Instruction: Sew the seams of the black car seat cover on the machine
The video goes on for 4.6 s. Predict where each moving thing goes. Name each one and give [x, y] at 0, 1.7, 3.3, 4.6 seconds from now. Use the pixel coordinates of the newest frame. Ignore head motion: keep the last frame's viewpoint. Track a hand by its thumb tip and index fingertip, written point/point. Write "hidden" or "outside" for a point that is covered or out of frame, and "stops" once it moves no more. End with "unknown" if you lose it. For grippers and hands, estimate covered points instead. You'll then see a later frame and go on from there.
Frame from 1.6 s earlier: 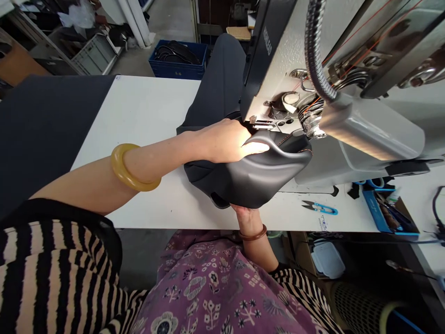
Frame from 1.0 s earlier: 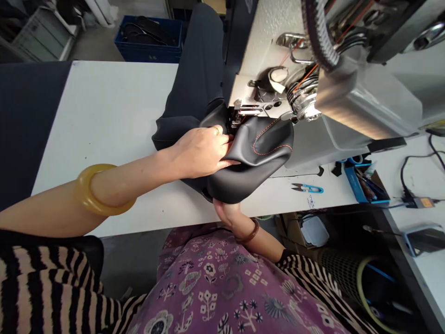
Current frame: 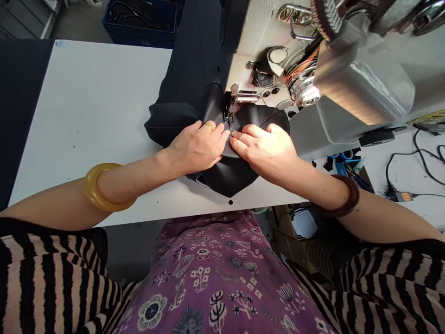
black car seat cover: [202, 107] [180, 109] [182, 109] [185, 103]
left hand: [219, 149]/[225, 136] [159, 161]/[151, 168] [220, 123]/[218, 125] [219, 136]/[226, 127]
right hand: [244, 144]/[236, 147] [238, 150]/[231, 137] [239, 142]/[231, 137] [238, 145]/[231, 144]

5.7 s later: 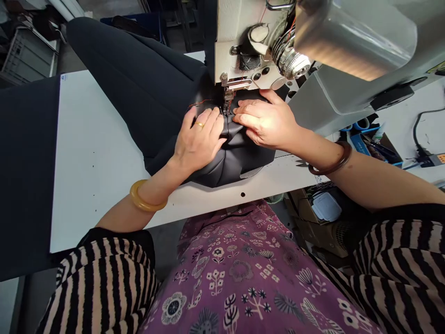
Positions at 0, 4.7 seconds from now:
left hand: [221, 141]/[225, 118] [224, 149]/[230, 130]

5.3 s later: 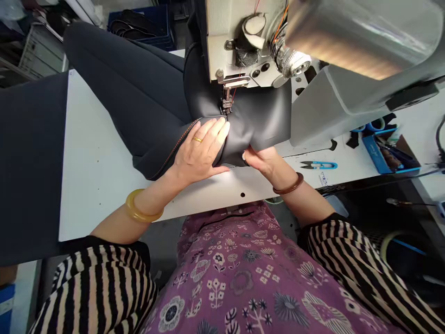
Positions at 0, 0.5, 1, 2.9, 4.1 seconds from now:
left hand: [232, 170]/[228, 126] [212, 150]/[229, 128] [215, 141]/[228, 126] [214, 149]/[231, 133] [212, 129]/[227, 127]

